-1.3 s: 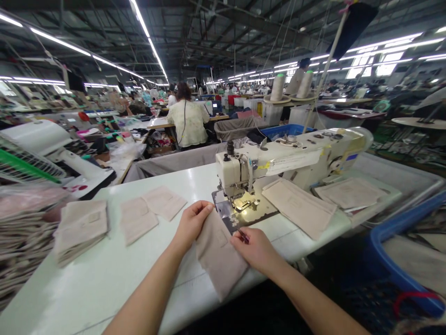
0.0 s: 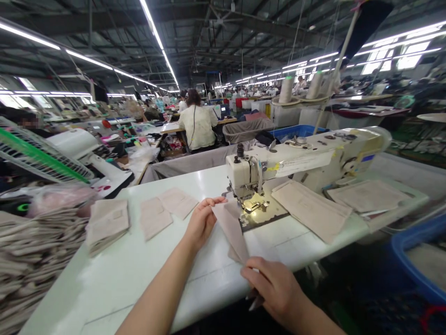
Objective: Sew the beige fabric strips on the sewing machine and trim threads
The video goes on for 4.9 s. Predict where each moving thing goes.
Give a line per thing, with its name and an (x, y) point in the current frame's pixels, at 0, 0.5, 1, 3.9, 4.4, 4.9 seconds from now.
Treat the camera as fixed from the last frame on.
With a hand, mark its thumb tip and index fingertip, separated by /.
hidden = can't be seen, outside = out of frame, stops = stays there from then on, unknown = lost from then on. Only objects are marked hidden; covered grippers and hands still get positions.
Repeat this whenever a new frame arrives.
beige fabric pocket piece: (232, 228) (232, 225) (232, 224) (219, 239) stops
small thread snips: (254, 301) (249, 296) (249, 297) (286, 241) (284, 239) (289, 238)
right hand: (256, 280)/(244, 275) (249, 277)/(239, 275) (249, 277)/(241, 275) (277, 232)/(286, 247) (277, 230)/(283, 243) (281, 232)/(286, 246)

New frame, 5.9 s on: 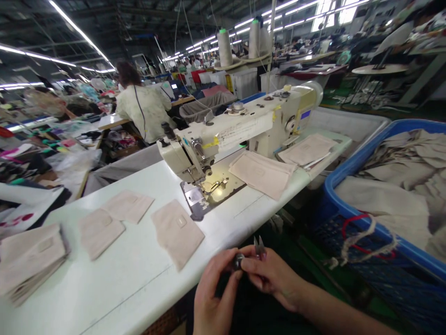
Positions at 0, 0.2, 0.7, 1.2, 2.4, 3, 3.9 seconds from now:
small thread snips: (259, 248) (268, 250) (265, 263) (269, 245) (279, 236) (264, 248) (274, 234)
metal bobbin case: (238, 262) (224, 255) (225, 258) (225, 261) (245, 260) (240, 247) (238, 258)
bobbin with pale thread: hidden (246, 252) (246, 253) (247, 253) (257, 241) (246, 254) (237, 256)
left hand: (236, 271)/(234, 254) (225, 261)/(222, 247) (243, 253)/(245, 254) (240, 252)/(240, 256) (243, 249)/(252, 246) (239, 250)/(242, 240) (240, 254)/(240, 244)
right hand: (242, 261)/(233, 263) (243, 262)/(239, 246) (250, 260)/(246, 233) (244, 263)/(246, 254) (255, 243)/(253, 247) (246, 253)/(245, 252) (256, 234)/(262, 246)

